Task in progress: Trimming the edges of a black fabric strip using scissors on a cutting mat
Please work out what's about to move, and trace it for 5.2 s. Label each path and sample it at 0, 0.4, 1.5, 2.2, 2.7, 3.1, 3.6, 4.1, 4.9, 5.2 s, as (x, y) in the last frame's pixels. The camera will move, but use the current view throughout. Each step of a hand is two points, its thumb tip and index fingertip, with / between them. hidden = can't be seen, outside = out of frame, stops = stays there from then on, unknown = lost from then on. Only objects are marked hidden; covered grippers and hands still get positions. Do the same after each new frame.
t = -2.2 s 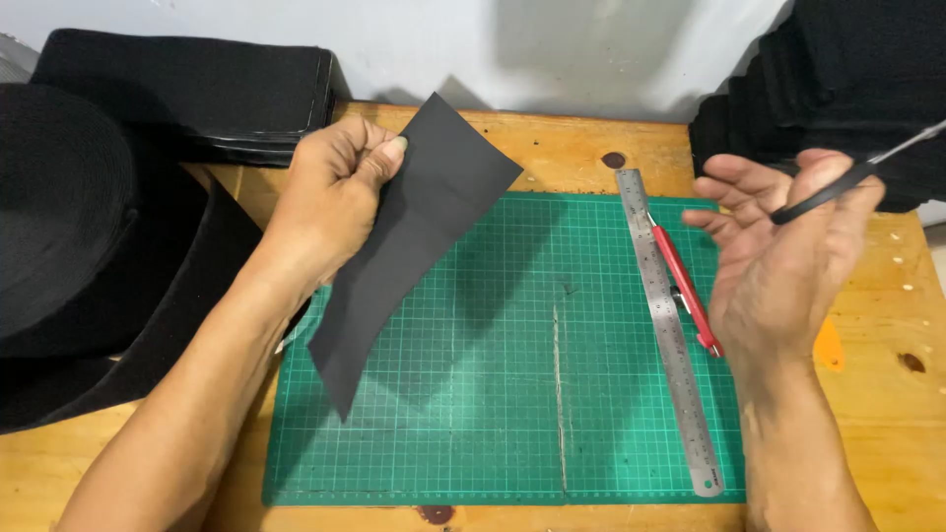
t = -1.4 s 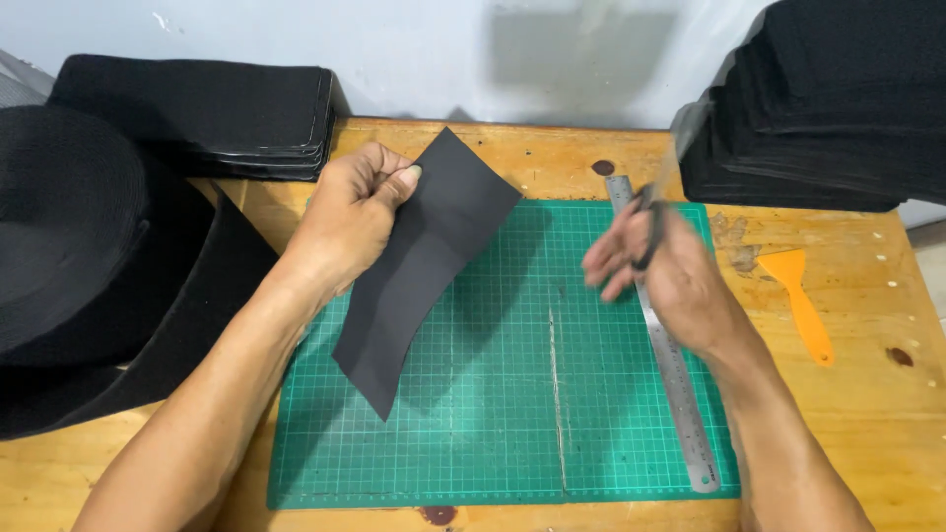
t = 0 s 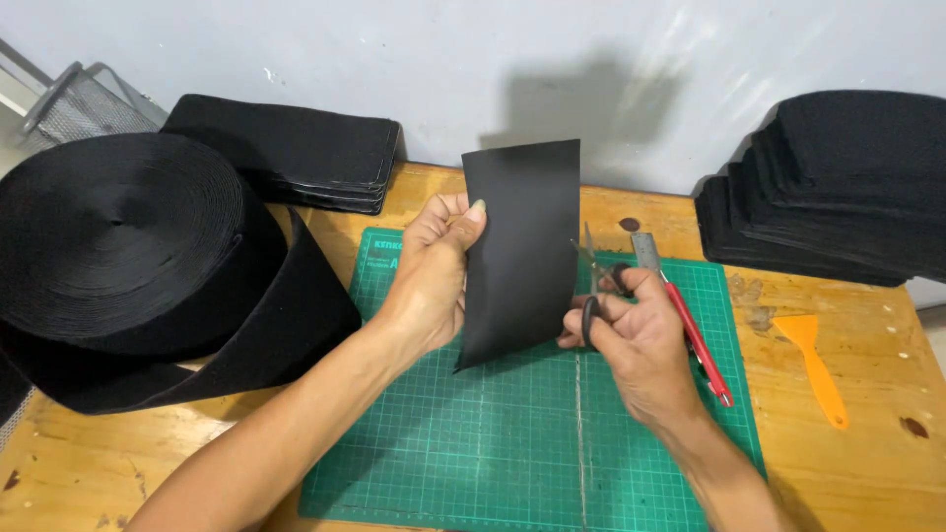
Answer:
black fabric strip: (520, 251) (523, 273) (484, 336) (478, 356) (479, 358) (479, 359) (478, 360) (498, 379) (516, 392) (516, 393)
black-handled scissors: (596, 278) (600, 276) (524, 325) (569, 316) (567, 316) (567, 317) (567, 317) (571, 329) stops
left hand: (479, 208)/(483, 211) (477, 206)/(479, 204) (502, 226)/(491, 215) (529, 246)/(471, 255) (533, 251)/(483, 254) (536, 255)/(486, 255) (537, 251)/(484, 255) (553, 266)/(498, 277) (561, 272)/(514, 283) (562, 274)/(515, 283)
right hand: (573, 314)/(605, 281) (576, 313)/(606, 285) (520, 369)/(542, 331) (568, 335)/(575, 365) (563, 339)/(565, 365) (568, 340)/(568, 367) (562, 337)/(562, 361) (556, 351)/(555, 364) (557, 357)/(546, 367) (558, 358)/(544, 367)

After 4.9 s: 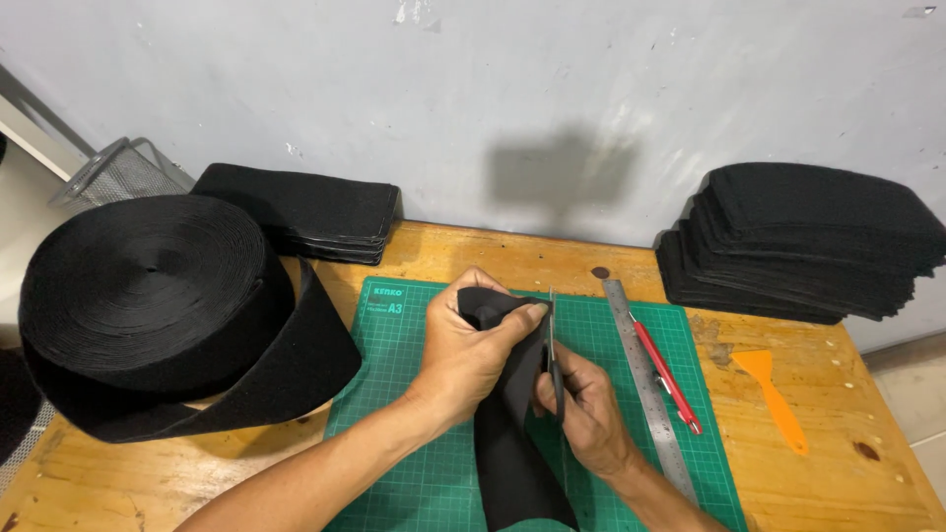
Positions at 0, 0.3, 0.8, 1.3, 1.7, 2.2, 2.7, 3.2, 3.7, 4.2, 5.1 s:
black fabric strip: (506, 411) (505, 412) (505, 412) (499, 410) (502, 414) (476, 402) (447, 394) (430, 391) stops
black-handled scissors: (553, 359) (553, 360) (552, 359) (552, 358) (555, 360) (549, 359) (542, 359) (536, 364) stops
left hand: (541, 305)/(501, 315) (542, 307)/(502, 315) (540, 306)/(505, 315) (541, 306)/(503, 313) (546, 310)/(513, 319) (539, 310)/(496, 312) (528, 314)/(488, 308) (520, 318)/(476, 306) (515, 322)/(469, 308) (520, 326)/(475, 313) (516, 326)/(474, 313)
right hand: (540, 378)/(531, 391) (541, 378)/(530, 391) (541, 377)/(525, 384) (539, 378)/(527, 390) (543, 379)/(519, 371) (539, 380)/(538, 404) (534, 385)/(538, 411) (527, 392)/(535, 416) (521, 396)/(531, 416) (531, 396)/(536, 423) (524, 395)/(532, 414)

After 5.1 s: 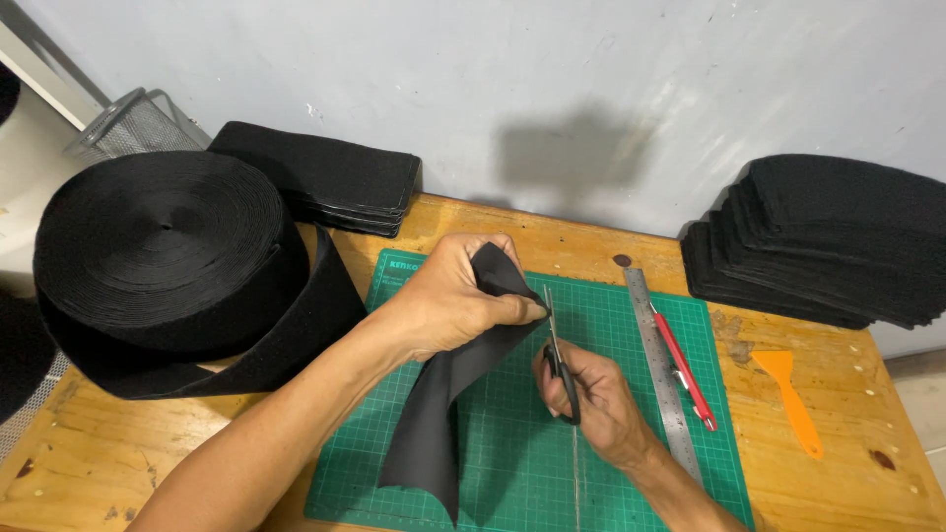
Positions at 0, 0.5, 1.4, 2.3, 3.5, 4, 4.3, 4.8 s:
black fabric strip: (443, 372) (442, 372) (426, 367) (473, 362) (511, 391) (510, 392) (507, 389) (496, 387)
black-handled scissors: (556, 352) (555, 352) (550, 357) (589, 331) (576, 347) stops
left hand: (541, 311)/(500, 294) (540, 310)/(497, 292) (528, 317)/(494, 298) (548, 279)/(498, 273) (568, 290)/(517, 296) (565, 291)/(514, 297) stops
right hand: (546, 382)/(551, 401) (545, 383)/(551, 400) (552, 390)/(549, 408) (570, 351)/(585, 383) (566, 372)/(538, 361) (563, 370)/(553, 380) (560, 367)/(558, 386) (561, 379)/(559, 395)

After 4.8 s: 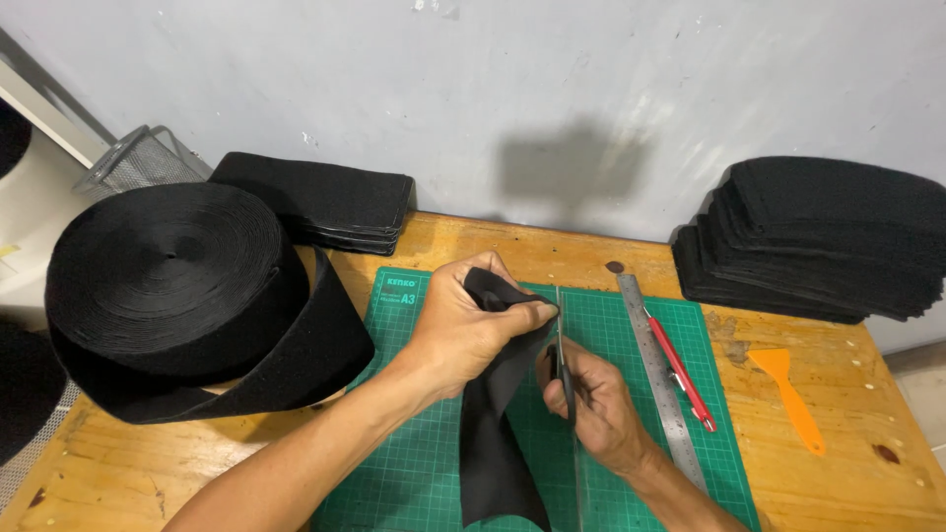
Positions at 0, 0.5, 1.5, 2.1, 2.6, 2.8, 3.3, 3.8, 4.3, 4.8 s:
black fabric strip: (489, 396) (477, 393) (441, 383) (431, 381) (426, 363) (428, 349) (469, 363) (482, 366) (477, 365) (470, 360)
black-handled scissors: (560, 355) (557, 355) (545, 363) (542, 365) (568, 344) (563, 339) (570, 340) (560, 346) (619, 308) (640, 306)
left hand: (553, 307)/(500, 305) (548, 310)/(498, 305) (526, 318)/(483, 303) (521, 321)/(476, 304) (512, 294)/(479, 286) (495, 270)/(463, 262) (525, 278)/(498, 267) (528, 270)/(510, 269) (524, 274)/(511, 261) (527, 278)/(504, 262)
right hand: (551, 386)/(553, 402) (550, 384)/(553, 404) (546, 392)/(551, 417) (542, 391)/(554, 417) (573, 362)/(545, 387) (572, 347)/(562, 396) (571, 361)/(553, 381) (549, 365)/(511, 351) (598, 325)/(590, 339) (631, 323)/(607, 336)

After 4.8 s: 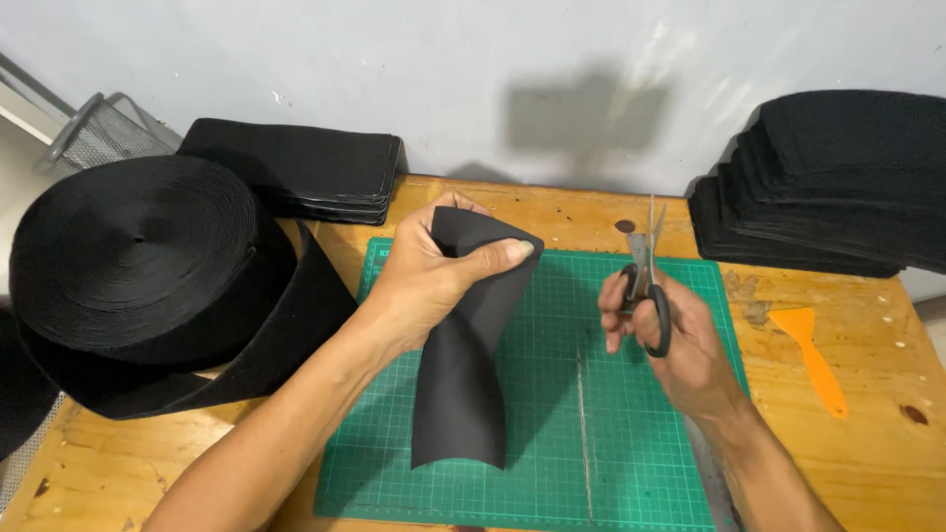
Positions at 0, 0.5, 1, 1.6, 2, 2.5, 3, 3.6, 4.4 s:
black fabric strip: (461, 340) (468, 351) (464, 357) (501, 378) (521, 356) (516, 365) (516, 377) (465, 364) (453, 361)
black-handled scissors: (649, 276) (579, 312) (580, 300) (643, 261) (688, 242) (598, 296) (564, 324) (564, 333) (556, 333)
left hand: (521, 249)/(496, 231) (531, 257)/(473, 252) (534, 271)/(495, 255) (556, 288)/(537, 271) (539, 248)/(526, 239) (534, 254)/(494, 259) (542, 260)/(478, 277) (535, 277)/(473, 259) (529, 282)/(474, 257)
right hand: (637, 297)/(611, 309) (574, 337)/(583, 366) (565, 331)/(574, 330) (614, 293)/(645, 263) (647, 270)/(676, 253) (581, 326)/(574, 329) (547, 346)/(560, 365) (562, 361)/(551, 379) (553, 364)/(549, 381)

